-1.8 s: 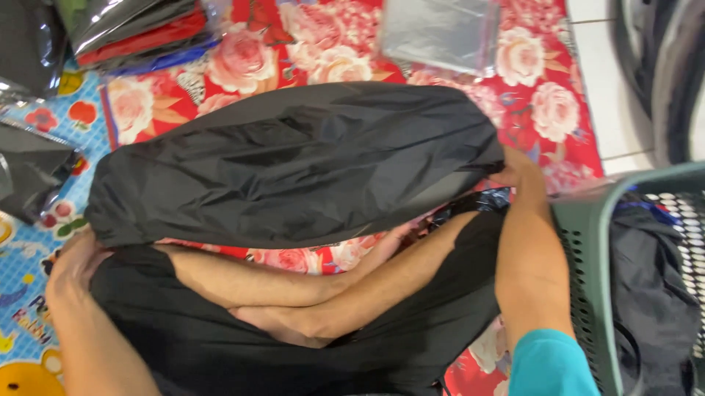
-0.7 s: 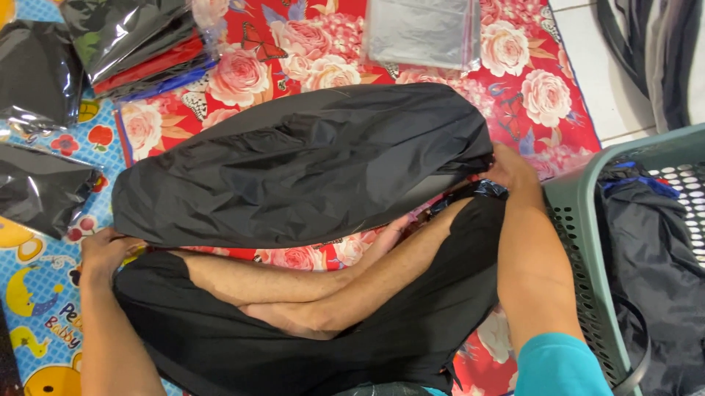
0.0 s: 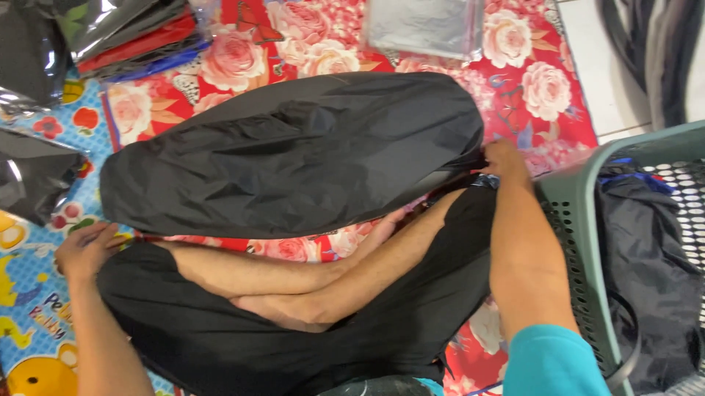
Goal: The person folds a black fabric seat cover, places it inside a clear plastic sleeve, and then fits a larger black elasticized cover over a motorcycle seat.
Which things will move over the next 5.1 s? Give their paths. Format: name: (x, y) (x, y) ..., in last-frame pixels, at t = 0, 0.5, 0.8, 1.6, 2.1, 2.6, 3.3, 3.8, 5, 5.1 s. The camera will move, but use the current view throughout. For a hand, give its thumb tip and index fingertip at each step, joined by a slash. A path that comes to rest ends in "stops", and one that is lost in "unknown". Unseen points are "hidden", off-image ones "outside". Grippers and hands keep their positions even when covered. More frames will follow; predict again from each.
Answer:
left hand: (119, 222)/(112, 223) (115, 221)/(108, 227) (113, 222)/(101, 226) (301, 241)/(302, 238) (295, 230)/(298, 207) (276, 183)/(278, 181) (279, 202)/(279, 200) (296, 238)/(298, 240) (307, 242)/(308, 245) (304, 242)/(307, 245)
right hand: (478, 165)/(487, 158) (473, 157)/(468, 155) (478, 155)/(473, 159) (423, 168)/(421, 167) (421, 207)/(426, 206) (360, 214)/(356, 205) (320, 197)/(322, 198) (336, 244)/(335, 243) (297, 140)/(300, 138) (293, 137)/(298, 136)

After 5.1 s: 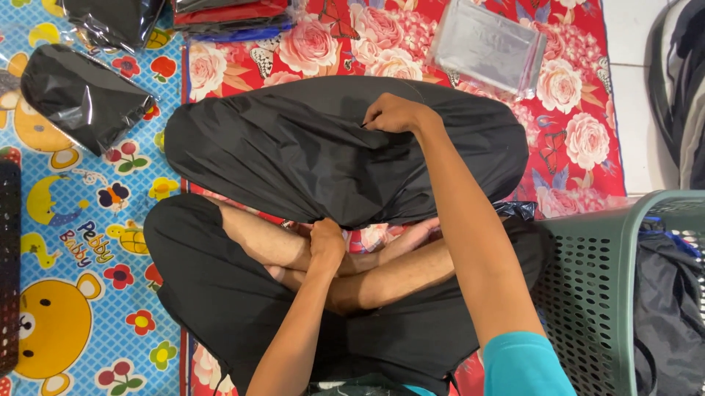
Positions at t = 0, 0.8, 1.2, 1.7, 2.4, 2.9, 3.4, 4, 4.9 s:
black elasticized seat cover: (344, 154) (342, 147) (337, 146) (338, 143) (384, 149) (389, 145) (400, 140) (386, 144) (399, 143)
left hand: (331, 232)/(333, 236) (342, 223)/(337, 236) (339, 219)/(352, 241) (335, 212)/(350, 223) (475, 88)/(457, 76) (448, 67)/(441, 64) (448, 68)/(452, 65) (421, 91)/(425, 89) (434, 212)/(430, 224)
right hand: (360, 127)/(361, 127) (355, 76)/(359, 79) (357, 65)/(361, 75) (375, 72)/(384, 73) (497, 180)/(513, 189) (499, 197)/(512, 188) stops

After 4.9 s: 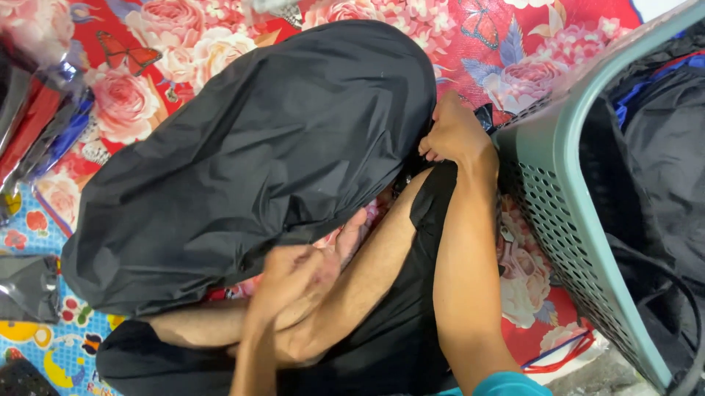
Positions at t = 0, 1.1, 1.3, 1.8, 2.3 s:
black elasticized seat cover: (259, 167) (231, 188) (232, 187) (231, 178) (240, 170)
left hand: (320, 241)/(327, 253) (335, 230)/(335, 234) (335, 231)/(336, 235) (334, 225)/(334, 225) (215, 282)/(217, 275)
right hand: (417, 150)/(435, 126) (424, 144)/(452, 95) (427, 145)/(448, 104) (420, 150)/(433, 124) (437, 99)/(453, 81)

